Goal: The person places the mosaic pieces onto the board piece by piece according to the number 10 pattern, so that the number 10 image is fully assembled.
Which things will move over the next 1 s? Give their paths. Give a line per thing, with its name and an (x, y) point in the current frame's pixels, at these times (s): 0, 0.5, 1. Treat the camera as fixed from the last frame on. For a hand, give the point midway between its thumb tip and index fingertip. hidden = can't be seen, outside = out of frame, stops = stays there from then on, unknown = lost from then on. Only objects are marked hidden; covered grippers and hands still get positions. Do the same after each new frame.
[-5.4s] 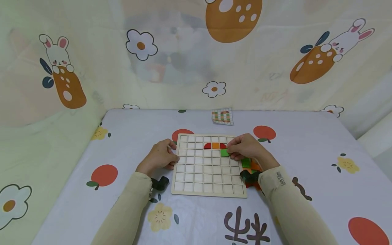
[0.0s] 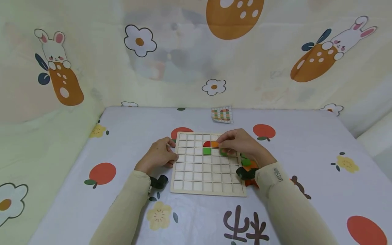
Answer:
right hand: (227, 144) (256, 154) (261, 165)

